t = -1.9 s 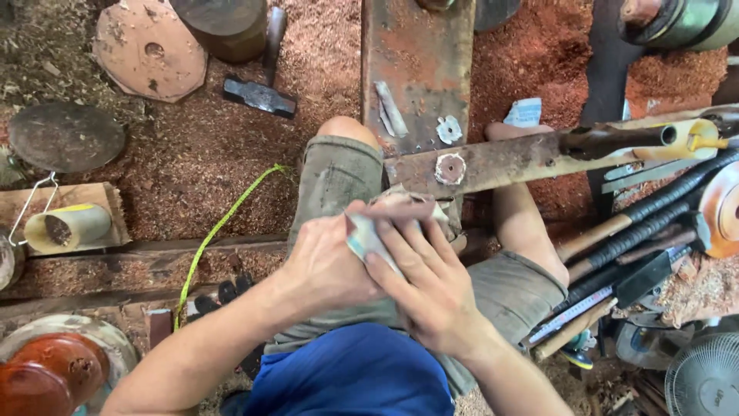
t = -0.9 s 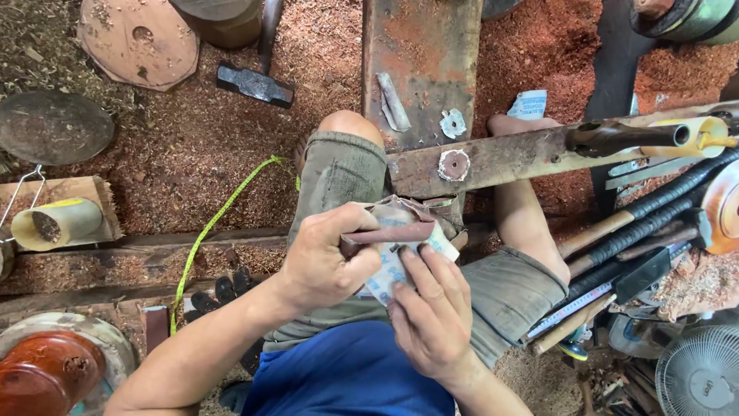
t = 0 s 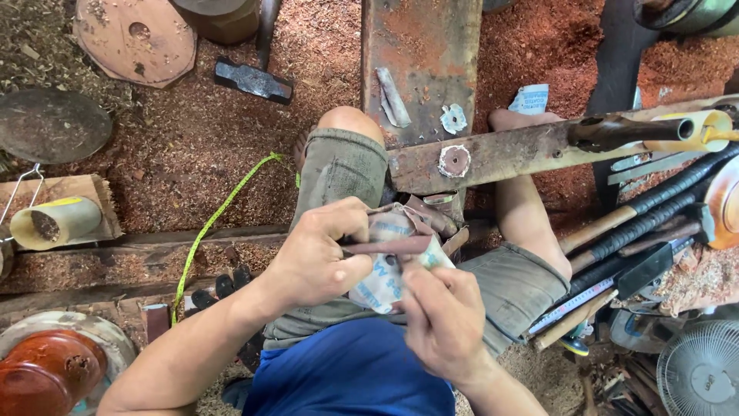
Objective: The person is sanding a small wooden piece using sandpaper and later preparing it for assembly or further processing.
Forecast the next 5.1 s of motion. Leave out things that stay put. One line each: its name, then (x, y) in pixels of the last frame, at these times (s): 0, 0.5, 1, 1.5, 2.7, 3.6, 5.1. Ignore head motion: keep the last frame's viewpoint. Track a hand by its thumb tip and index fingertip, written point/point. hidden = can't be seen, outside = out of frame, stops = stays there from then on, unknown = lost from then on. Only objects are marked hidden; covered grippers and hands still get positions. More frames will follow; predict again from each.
left hand: (364, 257)/(351, 250) (354, 215)/(356, 205) (362, 237)/(393, 228) (406, 281)/(409, 204) (395, 304)/(403, 235) (385, 300)/(383, 224) (391, 304)/(383, 203)
right hand: (397, 296)/(407, 275) (374, 283)/(413, 258) (382, 279)/(438, 250) (394, 294)/(418, 251) (413, 228)/(419, 218) (425, 254)/(417, 243) (397, 286)/(423, 236)

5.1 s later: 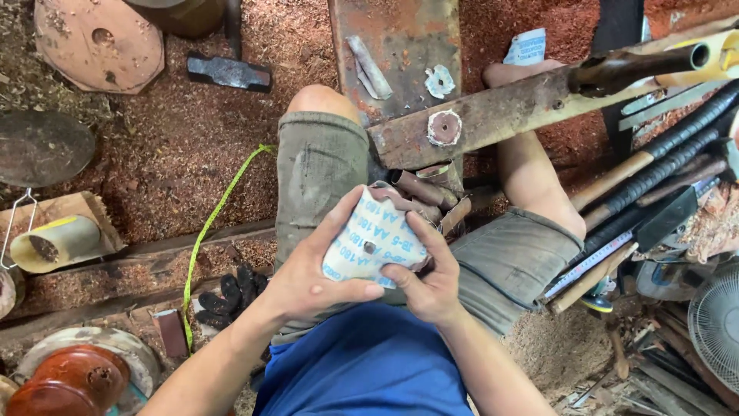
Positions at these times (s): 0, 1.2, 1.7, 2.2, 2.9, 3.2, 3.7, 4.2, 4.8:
stack of sandpaper sheets: (372, 243) (349, 260) (358, 257) (353, 252) (363, 249) (369, 253) (345, 257) stops
rust-stained sandpaper sheet: hidden hidden hidden hidden (519, 208) (445, 160) (358, 258) (355, 260) (352, 256)
yellow electric drill: hidden (377, 209) (428, 217) (417, 215) (408, 214) (382, 215) hidden hidden hidden
left hand: (376, 294)/(360, 189) (344, 275)/(350, 235) (350, 259)/(354, 233) (351, 255)/(354, 224) (353, 265)/(361, 229) (356, 269)/(364, 235) (348, 285)/(358, 231) (343, 289)/(357, 229) (320, 303)/(333, 222)
right hand: (387, 273)/(409, 219) (381, 279)/(375, 235) (413, 237)/(423, 223) (481, 192)/(486, 204) (499, 225)/(506, 191) (463, 170)/(474, 173) (389, 293)/(372, 265) (383, 288)/(370, 261) (378, 309)/(347, 273)

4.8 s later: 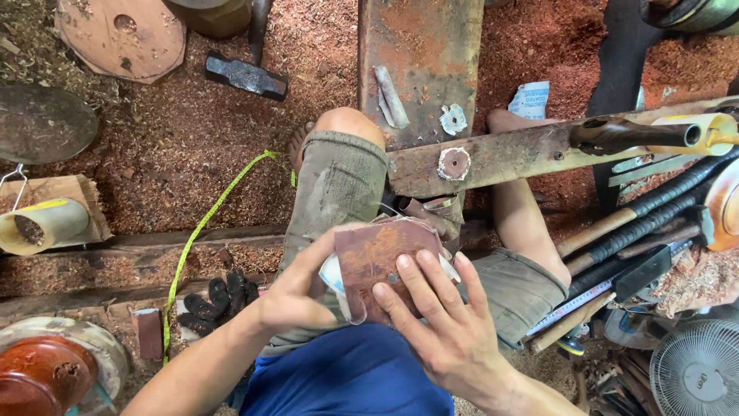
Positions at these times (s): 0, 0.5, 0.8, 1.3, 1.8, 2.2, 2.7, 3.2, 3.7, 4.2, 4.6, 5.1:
stack of sandpaper sheets: (383, 269) (393, 272) (390, 273) (402, 258) (410, 259) (409, 263) (410, 266) (395, 270) (398, 268) (412, 274) (401, 278) (395, 280)
rust-stained sandpaper sheet: (387, 268) (393, 272) (390, 273) (404, 259) (411, 260) (410, 264) (411, 266) (388, 243) hidden hidden hidden hidden
maroon sandpaper sheet: hidden hidden hidden (462, 237) (428, 217) (489, 249) (491, 250) (403, 274) (403, 274) (414, 281) (401, 282) (394, 287)
left hand: (355, 311)/(371, 233) (379, 264)/(366, 218) (376, 260)/(384, 245) (395, 298)/(410, 241) (403, 299)/(414, 240) (401, 302)/(415, 242) (403, 305)/(415, 246) (407, 313)/(416, 239) (399, 317)/(406, 251) (384, 303)/(406, 274) (375, 283)/(387, 266) (370, 281)/(375, 235)
right hand: (403, 323)/(381, 285) (417, 285)/(463, 222) (422, 288)/(437, 261) (509, 213)/(511, 199) (429, 229)/(439, 219) (499, 263)/(491, 221) (498, 273)/(499, 266) (422, 285)/(411, 268) (423, 270)/(432, 230) (428, 276)/(465, 234) (415, 288)/(441, 231) (426, 270)/(449, 247)

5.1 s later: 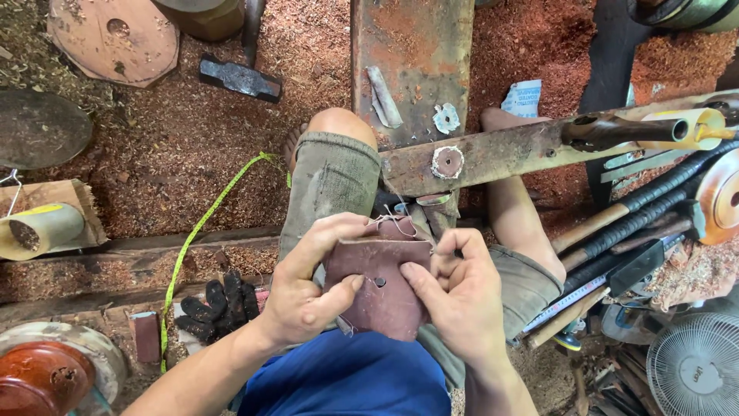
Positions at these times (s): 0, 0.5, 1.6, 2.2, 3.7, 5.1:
stack of sandpaper sheets: (381, 277) (379, 279) (378, 284) (369, 290) (366, 280) (367, 276)
maroon sandpaper sheet: (380, 284) (384, 295) (378, 289) (367, 296) (363, 287) (345, 277)
yellow electric drill: hidden hidden hidden (390, 228) (399, 232) (451, 247)
left hand: (356, 279)/(360, 233) (355, 284)/(342, 273) (351, 261)/(337, 266) (346, 267)/(327, 268) (340, 307)/(307, 279) (245, 293)/(229, 299)
right hand: (412, 267)/(434, 244) (416, 285)/(418, 251) (409, 295)/(449, 236) (392, 305)/(415, 270) (387, 299)/(434, 248) (381, 312)/(381, 273)

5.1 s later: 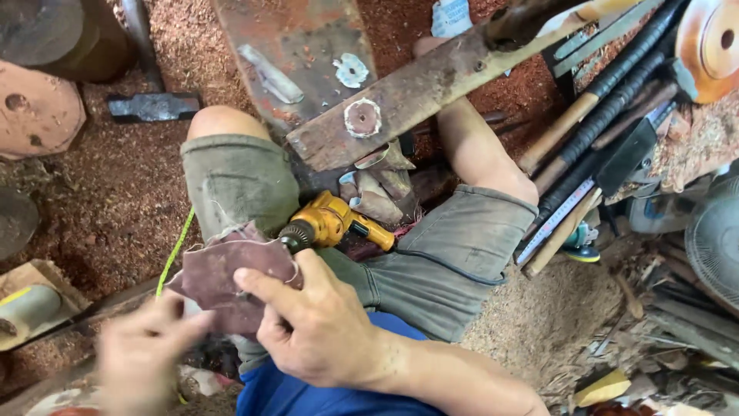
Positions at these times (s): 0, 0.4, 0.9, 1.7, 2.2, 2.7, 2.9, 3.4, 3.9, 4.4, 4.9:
stack of sandpaper sheets: (234, 283) (238, 300) (237, 306) (254, 294) (265, 270) (257, 266) (263, 269) (252, 286) stops
maroon sandpaper sheet: (238, 287) (238, 300) (237, 306) (254, 294) (268, 249) (258, 244) (261, 245) (252, 257) (251, 257) (262, 254) hidden
white-flecked worn sandpaper sheet: hidden hidden hidden (336, 155) (268, 322) (256, 306) (258, 310) (256, 328) (245, 320) (253, 309) (249, 297)
yellow electric drill: (331, 221) (348, 225) (361, 217) (341, 220) (277, 222) (270, 224) (267, 224) (260, 225) (256, 226) (262, 223) (266, 220)
left hand: (193, 323)/(180, 333) (393, 165)/(367, 154) (386, 158)/(379, 158) (347, 118)/(342, 103) (272, 288)/(271, 268) (258, 278)/(236, 266) (252, 284)/(223, 271) (249, 309)/(253, 252) (251, 304)/(253, 239) (241, 329)/(200, 302) (214, 298)/(203, 280)
right hand: (270, 313)/(244, 276) (265, 321)/(241, 285) (261, 332)/(239, 300) (292, 305)/(262, 279) (277, 317)/(259, 270) (276, 284)/(256, 265) (272, 283)/(257, 261) (261, 298)/(248, 277) (265, 323)/(256, 286) (271, 300)/(262, 274) (269, 294)/(261, 272)

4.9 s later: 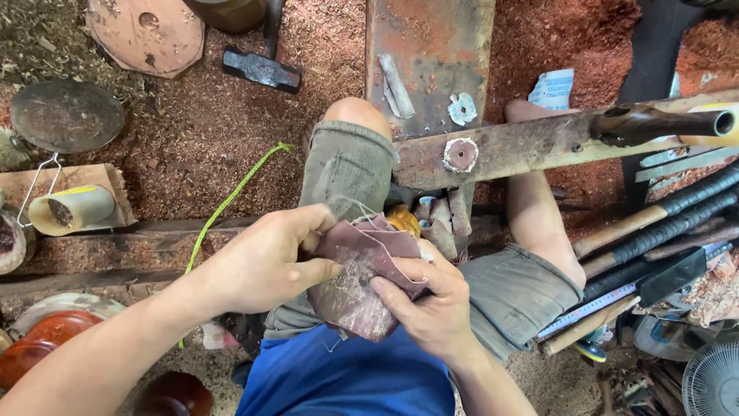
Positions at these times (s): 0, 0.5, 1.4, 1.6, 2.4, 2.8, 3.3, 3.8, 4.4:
stack of sandpaper sheets: (366, 275) (375, 274) (412, 253) (447, 241) (446, 244) (422, 258) (422, 256) (429, 251) (433, 255)
white-flecked worn sandpaper sheet: (363, 282) (373, 280) (410, 259) (446, 245) (443, 246) (418, 262) (416, 261) (425, 256) (429, 257)
curled brown sandpaper piece: hidden hidden hidden hidden (508, 257) (482, 234) (437, 124) (422, 120) (422, 120)
curled brown sandpaper piece: hidden hidden hidden hidden hidden hidden (510, 237) (452, 246) (495, 323)
yellow electric drill: (402, 221) (402, 222) (471, 244) (473, 246) (479, 251) (482, 254) (475, 235) hidden hidden
left hand: (336, 271)/(331, 251) (353, 266)/(337, 252) (400, 255)/(399, 209) (431, 281)/(449, 217) (436, 281)/(449, 218) (412, 296)/(425, 235) (410, 294)/(424, 231) (419, 289)/(431, 225) (422, 292)/(438, 229)
right hand: (376, 286)/(379, 264) (378, 296)/(419, 254) (421, 284)/(439, 241) (489, 265)/(493, 221) (511, 274)/(511, 235) (488, 250)/(508, 219) (453, 135)/(463, 115) (440, 257)/(446, 250) (500, 322)/(490, 308)

